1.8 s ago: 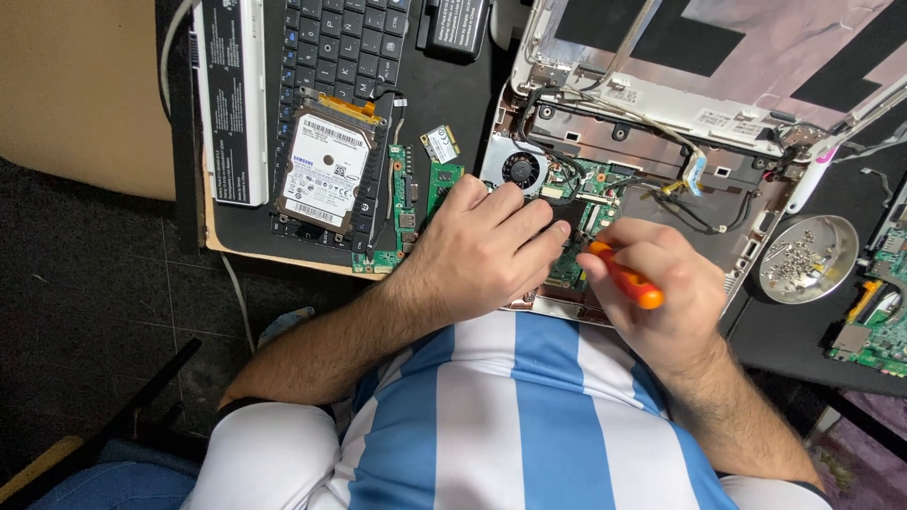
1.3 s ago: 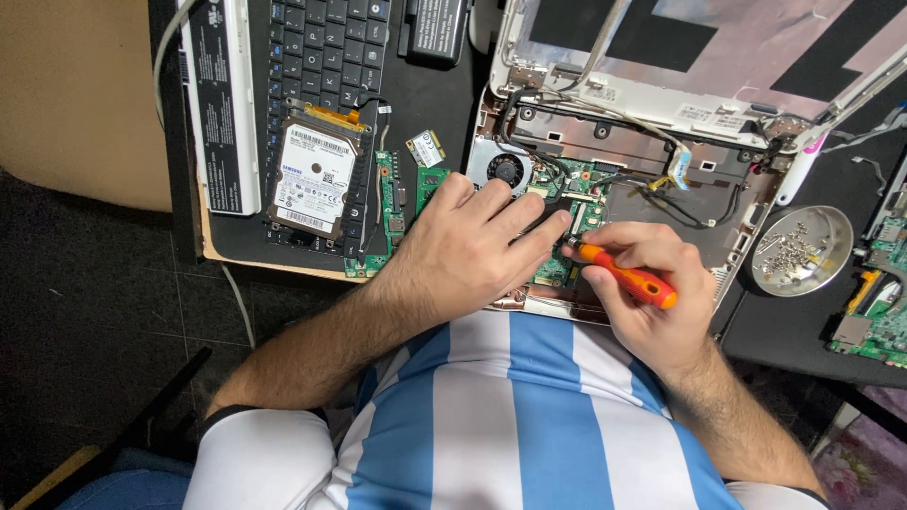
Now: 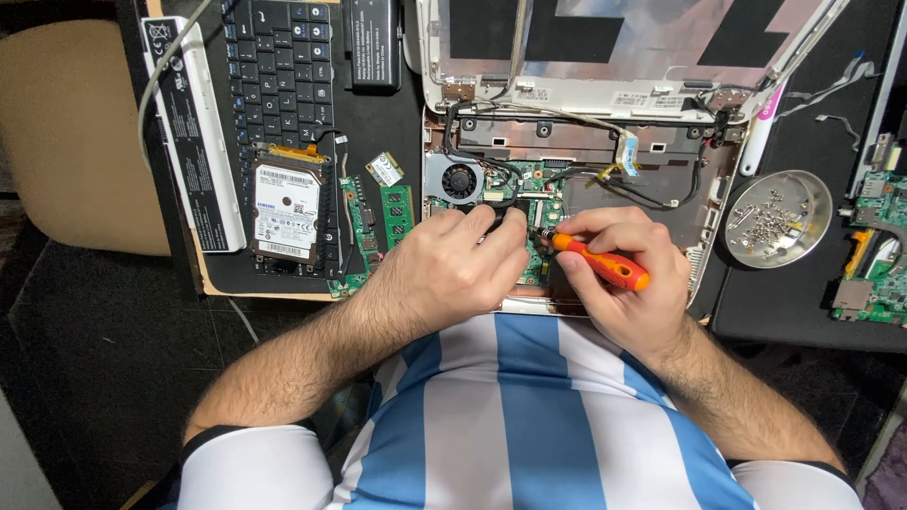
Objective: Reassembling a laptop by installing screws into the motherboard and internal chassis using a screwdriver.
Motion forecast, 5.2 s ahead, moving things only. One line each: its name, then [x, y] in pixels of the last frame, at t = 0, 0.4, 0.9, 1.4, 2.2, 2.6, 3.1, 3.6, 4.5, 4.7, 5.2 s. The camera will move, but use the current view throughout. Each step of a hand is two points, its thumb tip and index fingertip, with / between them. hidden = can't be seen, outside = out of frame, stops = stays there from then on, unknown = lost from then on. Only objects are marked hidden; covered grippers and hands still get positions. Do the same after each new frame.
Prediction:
left hand: [526, 253]/[516, 242] [517, 237]/[511, 238] [518, 232]/[508, 244] [523, 228]/[525, 221] [522, 221]/[507, 227] [518, 218]/[500, 230] [517, 222]/[499, 235] [516, 221]/[501, 232] [513, 217]/[508, 221] stops

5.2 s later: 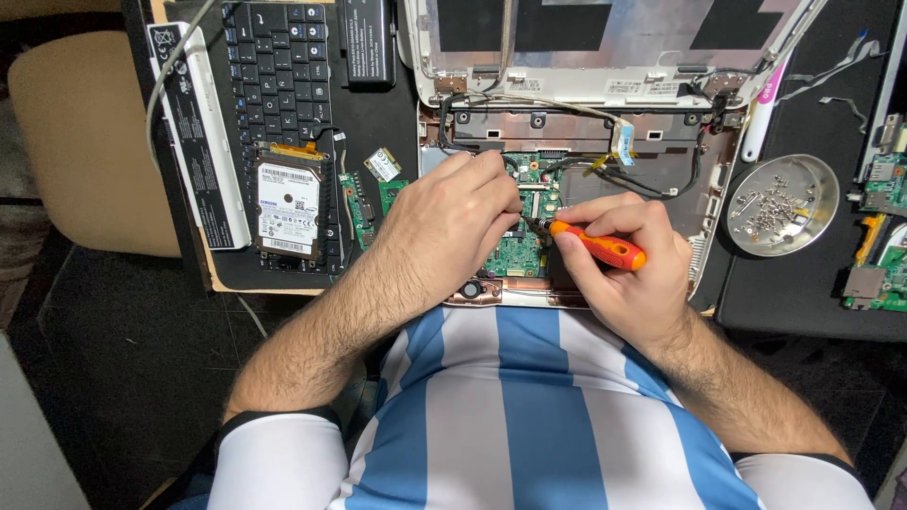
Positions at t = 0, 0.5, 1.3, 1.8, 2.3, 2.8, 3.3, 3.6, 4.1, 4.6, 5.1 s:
orange-red screwdriver: [597, 244] [601, 246] [598, 248] [599, 253] [595, 255] [594, 253] [588, 264] [592, 249] [588, 229] [584, 234] [558, 226]
left hand: [511, 211]/[505, 211] [511, 215]/[509, 205] [518, 228]/[518, 201] [512, 209]/[510, 204] [499, 237]/[506, 230] [502, 230]/[496, 234] [492, 230]/[480, 233] [487, 233]/[471, 231] [479, 238]/[453, 224] [484, 259]/[466, 230] [487, 267]/[462, 239]
right hand: [559, 227]/[592, 233] [567, 225]/[598, 232] [562, 230]/[594, 237] [565, 238]/[597, 243] [560, 238]/[591, 245] [559, 238]/[591, 243] [552, 249]/[587, 255] [552, 240]/[607, 239] [558, 231]/[605, 216] [555, 233]/[599, 225] [531, 230]/[569, 211]

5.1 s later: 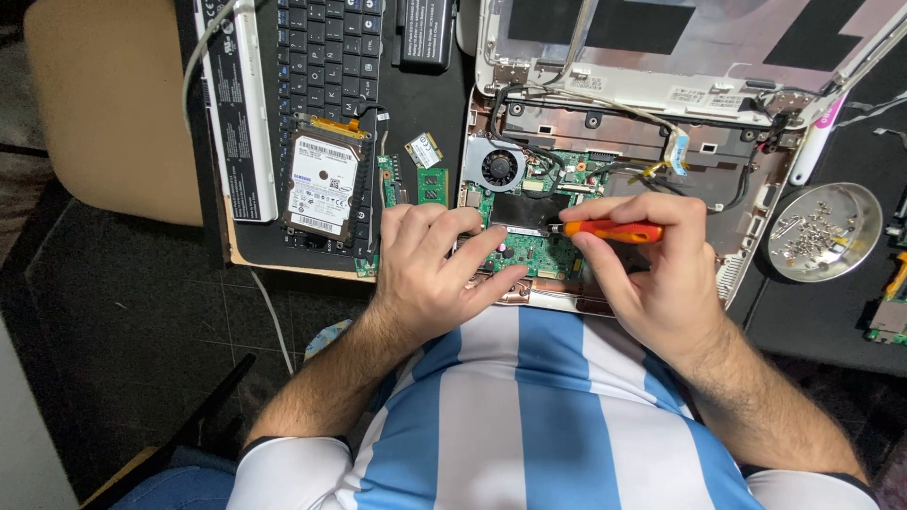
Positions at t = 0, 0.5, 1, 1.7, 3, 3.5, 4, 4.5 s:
orange-red screwdriver: [607, 229] [592, 241] [610, 242] [628, 236] [718, 289] [781, 306] [777, 300] [751, 301]
left hand: [525, 265]/[502, 234] [536, 267]/[508, 221] [543, 277]/[519, 221] [546, 279]/[527, 227] [552, 274]/[543, 218] [556, 255]/[543, 218] [507, 240]/[497, 245] [477, 302]/[449, 307]
right hand: [577, 232]/[622, 216] [558, 237]/[595, 240] [580, 237]/[620, 243] [593, 227]/[636, 232] [677, 279]/[785, 283] [747, 308]/[843, 292] [747, 307]/[803, 268] [743, 316]/[770, 274]

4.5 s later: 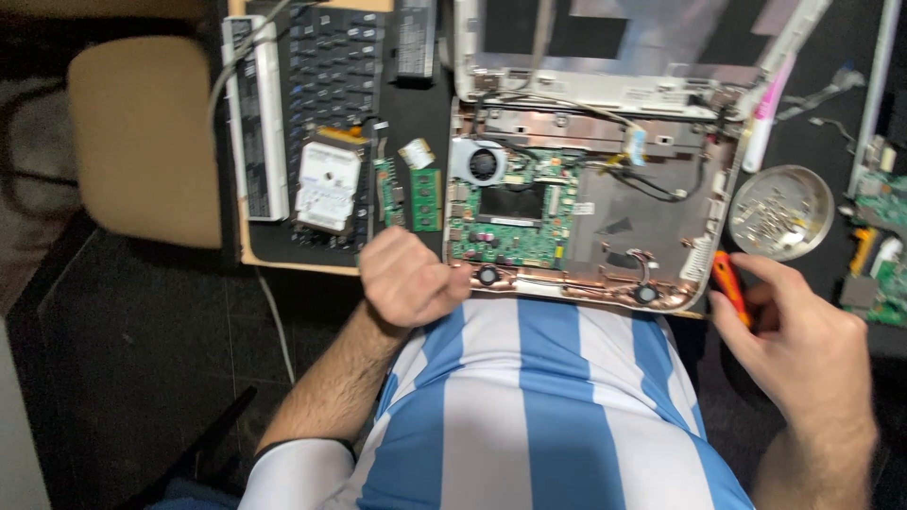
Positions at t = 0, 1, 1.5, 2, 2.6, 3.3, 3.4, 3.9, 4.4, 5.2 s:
orange-red screwdriver: [728, 286] [668, 258] [663, 270] [668, 291] [728, 280] [775, 262] [800, 269] [767, 313] [760, 313] [740, 301]
narrow L-shaped green port board: [388, 201] [388, 201] [398, 222] [402, 221] [650, 256] [715, 225] [717, 221] [721, 216] [722, 211] [722, 206]
left hand: [466, 272]/[442, 285] [403, 273]/[382, 252] [408, 277]/[389, 262] [417, 274]/[400, 252] [597, 310]/[604, 277] [684, 278]/[667, 258] [684, 279]/[665, 258] [689, 258]/[672, 242] [696, 256]/[686, 232] [697, 252]/[690, 228]
right hand: [722, 302]/[742, 259] [666, 271]/[668, 230] [667, 279]/[665, 245] [628, 286]/[630, 274] [650, 279]/[689, 234] [714, 237]/[743, 219] [735, 245]/[766, 227] [733, 273]/[745, 272] [733, 271]/[747, 266] [720, 267]/[726, 264]

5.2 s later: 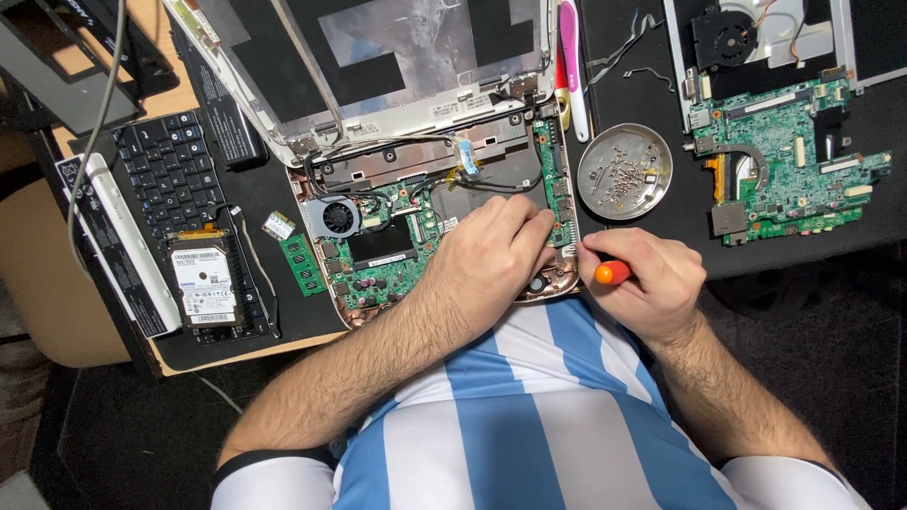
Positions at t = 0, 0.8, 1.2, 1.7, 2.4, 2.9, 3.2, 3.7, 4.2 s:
orange-red screwdriver: [611, 271] [609, 274] [608, 271] [656, 293] [674, 187] [660, 190] [674, 198] [600, 245] [596, 245]
left hand: [554, 240]/[543, 218] [505, 256]/[519, 221] [509, 253]/[510, 236] [515, 262]/[521, 230] [515, 256]/[521, 232] [517, 254]/[519, 230] [518, 255]/[518, 225] [512, 256]/[509, 234] [513, 256]/[505, 238]
right hand: [586, 243]/[586, 241] [582, 247]/[582, 245] [580, 249]/[582, 244] [624, 285]/[607, 280] [639, 176]/[700, 165] [624, 174]/[669, 173] [639, 187]/[702, 183] [566, 249]/[614, 220] [564, 247]/[605, 222]

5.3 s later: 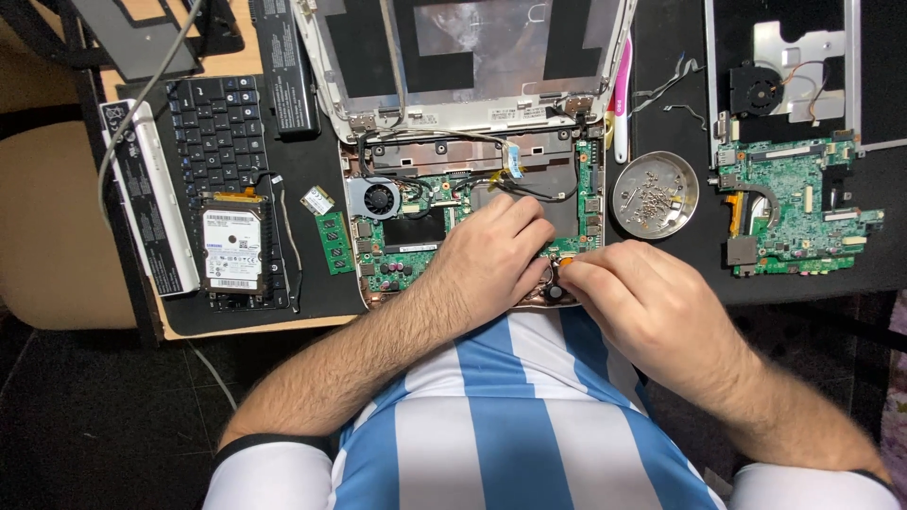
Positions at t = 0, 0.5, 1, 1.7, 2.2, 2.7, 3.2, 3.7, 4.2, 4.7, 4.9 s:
right hand: [575, 277]/[567, 267] [547, 274]/[594, 290] [552, 269]/[589, 287] [592, 269]/[598, 277] [603, 273]/[589, 281] [569, 272]/[596, 276] [580, 264]/[581, 264] [599, 276]/[593, 285] [597, 277]/[590, 284] [596, 275]/[598, 288] [603, 277]/[600, 287]

